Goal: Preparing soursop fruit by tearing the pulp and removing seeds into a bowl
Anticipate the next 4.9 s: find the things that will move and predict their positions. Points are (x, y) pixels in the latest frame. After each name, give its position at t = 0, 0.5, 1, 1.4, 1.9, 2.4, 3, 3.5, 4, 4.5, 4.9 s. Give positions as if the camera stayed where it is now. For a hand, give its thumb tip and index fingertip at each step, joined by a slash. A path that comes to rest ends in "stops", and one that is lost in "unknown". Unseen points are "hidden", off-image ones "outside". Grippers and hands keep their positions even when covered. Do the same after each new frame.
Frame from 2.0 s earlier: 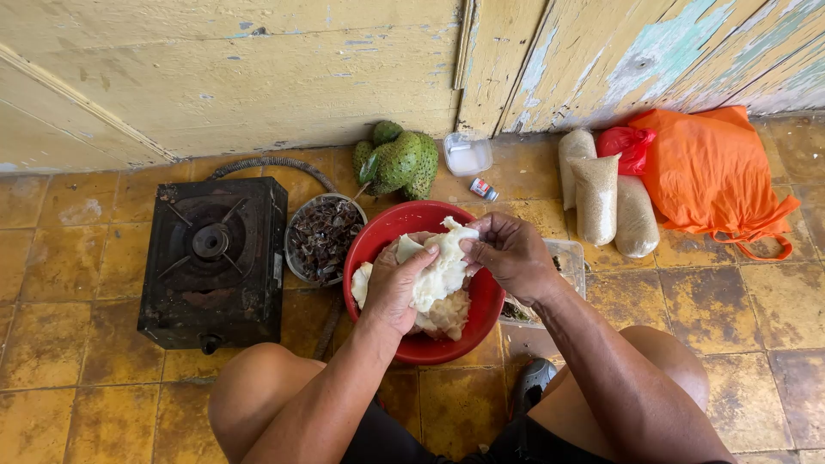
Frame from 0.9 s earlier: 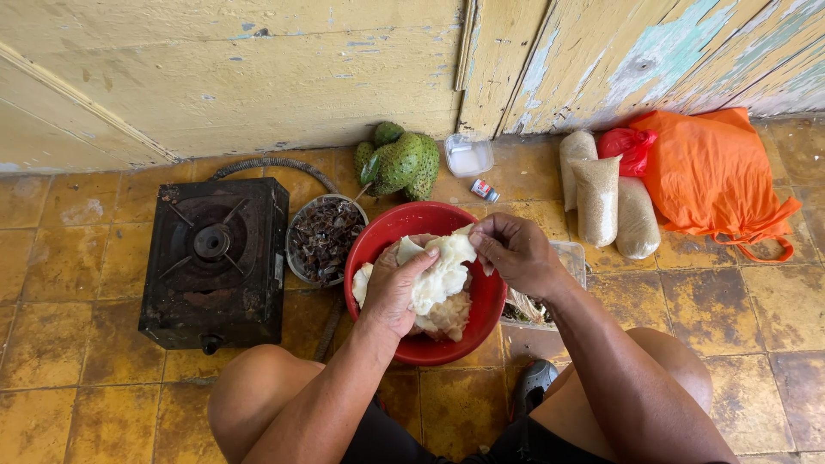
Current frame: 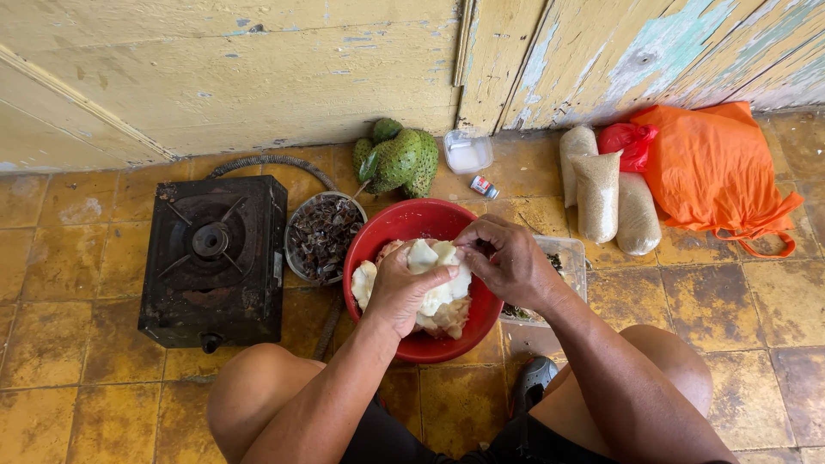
left hand: (459, 268)/(444, 251) (445, 263)/(427, 247) (440, 266)/(422, 249) (449, 267)/(431, 252) (450, 258)/(439, 245) (442, 253)/(434, 251) (453, 268)/(447, 265) (452, 265)/(447, 261) (454, 277)/(448, 256) (455, 260)/(444, 249) (452, 257)/(437, 249)
right hand: (461, 250)/(456, 243) (459, 263)/(451, 248) (459, 258)/(456, 244) (456, 259)/(448, 240) (462, 260)/(454, 252) (472, 236)/(463, 239) (455, 268)/(452, 255) (463, 261)/(459, 258) (467, 252)/(462, 248) (462, 249)/(461, 248) (457, 245)/(459, 245)

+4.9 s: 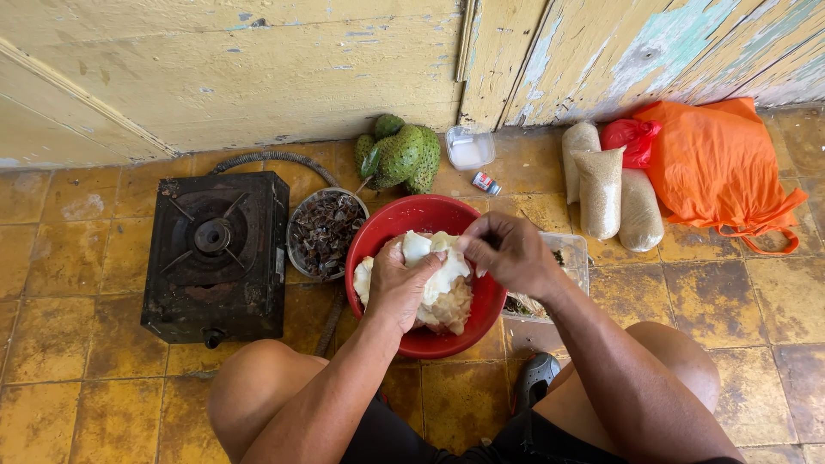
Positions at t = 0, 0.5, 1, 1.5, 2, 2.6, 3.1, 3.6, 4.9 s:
white soursop pulp chunk: (438, 263) (440, 268) (447, 278) (450, 279) (451, 269) (437, 262) (443, 256) (442, 261) (438, 266)
left hand: (455, 252)/(440, 245) (450, 251)/(443, 256) (450, 270)/(448, 272) (448, 273)/(449, 275) (465, 281)/(457, 257) (448, 255)/(442, 250) (436, 237)/(431, 238) (438, 237)/(435, 237) (437, 254)/(441, 247)
right hand: (460, 240)/(463, 241) (458, 253)/(458, 244) (461, 262)/(452, 251) (463, 265)/(459, 262) (468, 244)/(461, 249) (456, 273)/(458, 258) (471, 241)/(463, 246) (462, 257)/(455, 255) (454, 264)/(449, 257)

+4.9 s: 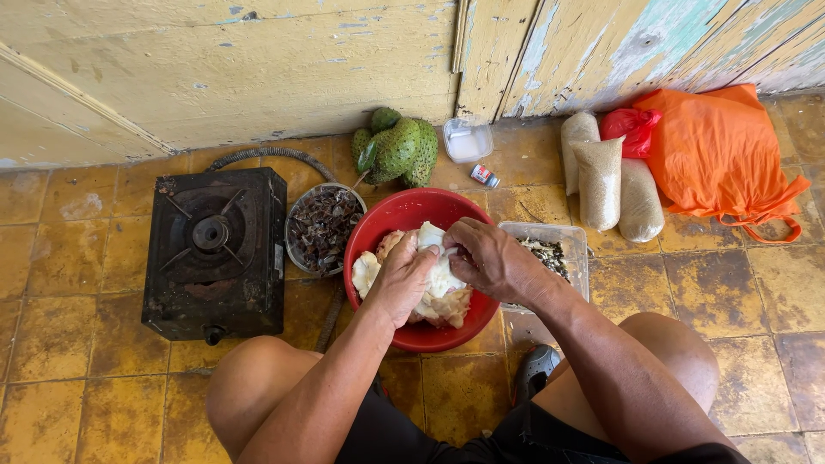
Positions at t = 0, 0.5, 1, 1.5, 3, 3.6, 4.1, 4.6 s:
white soursop pulp chunk: (436, 258) (439, 255) (440, 248) (442, 251) (444, 262) (436, 262) (436, 275) (439, 282)
left hand: (434, 246)/(438, 240) (436, 241)/(438, 235) (453, 254)/(445, 233) (439, 242)/(443, 237) (428, 245)/(437, 242) (427, 244)/(433, 242) (437, 246)/(444, 247) (442, 260)/(443, 265)
right hand: (451, 256)/(446, 249) (459, 245)/(455, 247) (463, 239)/(461, 242) (479, 217)/(471, 230) (454, 235)/(448, 236) (449, 228)/(435, 226) (447, 252)/(441, 240) (447, 256)/(437, 255)

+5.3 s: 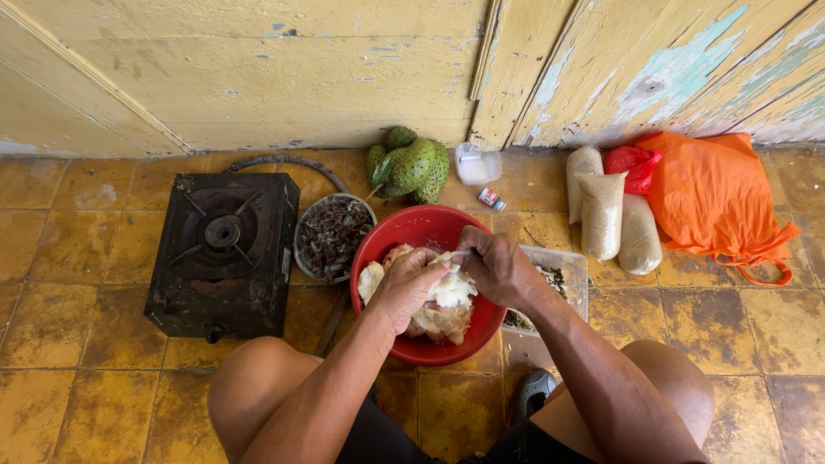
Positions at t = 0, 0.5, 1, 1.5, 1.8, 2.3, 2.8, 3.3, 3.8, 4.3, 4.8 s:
white soursop pulp chunk: (450, 282) (448, 274) (452, 280) (451, 280) (451, 272) (452, 274) (441, 260) (419, 250) (425, 249) (432, 251) (438, 254)
left hand: (448, 262)/(445, 266) (444, 249)/(444, 260) (454, 249)/(456, 271) (453, 254)/(450, 275) (454, 255)/(454, 262) (452, 271)/(453, 262) (442, 260)/(440, 249) (418, 250)/(412, 240) (427, 248)/(415, 239) (430, 247)/(424, 239) (434, 249)/(431, 240)
right hand: (459, 256)/(456, 262) (483, 231)/(475, 244) (452, 263)/(456, 258) (457, 259)/(459, 262) (466, 253)/(462, 257) (457, 245)/(459, 262) (472, 229)/(467, 248) (445, 275)/(441, 281) (454, 279)/(444, 285) (538, 281)/(531, 291) (463, 259)/(453, 241)

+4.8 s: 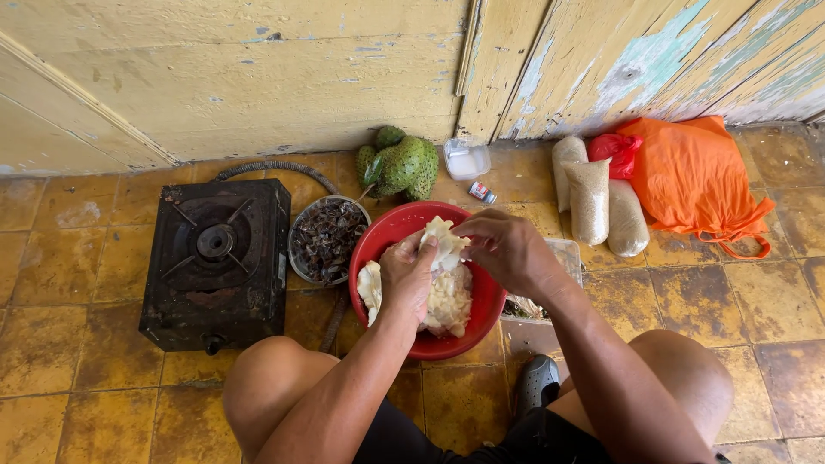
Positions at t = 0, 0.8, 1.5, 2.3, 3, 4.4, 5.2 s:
white soursop pulp chunk: (441, 245) (439, 241) (454, 257) (450, 254) (439, 251) (454, 257) (455, 261)
left hand: (435, 241)/(431, 233) (464, 242)/(452, 225) (452, 254)/(451, 241) (454, 255)/(451, 242) (443, 242)/(440, 234) (444, 248)/(446, 237) (449, 249)/(438, 231)
right hand: (467, 248)/(455, 231) (458, 250)/(455, 241) (462, 237)/(456, 230) (465, 240)/(458, 234) (459, 254)/(455, 248) (462, 247)/(459, 240) (463, 254)/(460, 249)

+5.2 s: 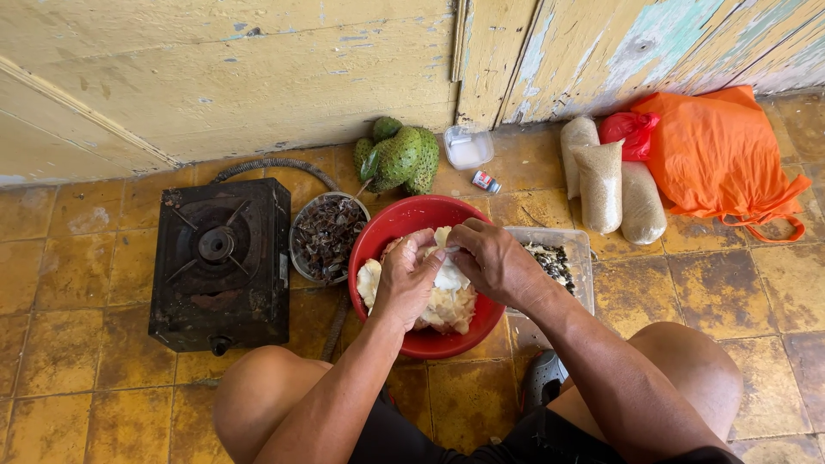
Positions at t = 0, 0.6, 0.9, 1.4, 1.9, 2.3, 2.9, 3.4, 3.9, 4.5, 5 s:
white soursop pulp chunk: (447, 263) (448, 262) (448, 261) (443, 252) (432, 247) (433, 246) (439, 248) (439, 252) (445, 265) (449, 266) (452, 256)
left hand: (441, 251)/(430, 231) (442, 258)/(438, 238) (443, 258)/(439, 238) (433, 253)/(426, 232) (429, 243)/(422, 228) (424, 241)/(417, 227) (432, 244)/(418, 228) (433, 248)/(429, 233) (441, 255)/(443, 248) (449, 257)/(443, 245) (454, 261)/(442, 239)
right hand: (454, 256)/(451, 251) (464, 246)/(450, 244) (458, 241)/(451, 246) (462, 245)/(459, 244) (447, 258)/(447, 254) (448, 251)/(451, 255) (460, 238)/(461, 241) (453, 250)/(456, 247) (451, 255)/(451, 252) (456, 257)/(457, 254) (463, 237)/(456, 242)

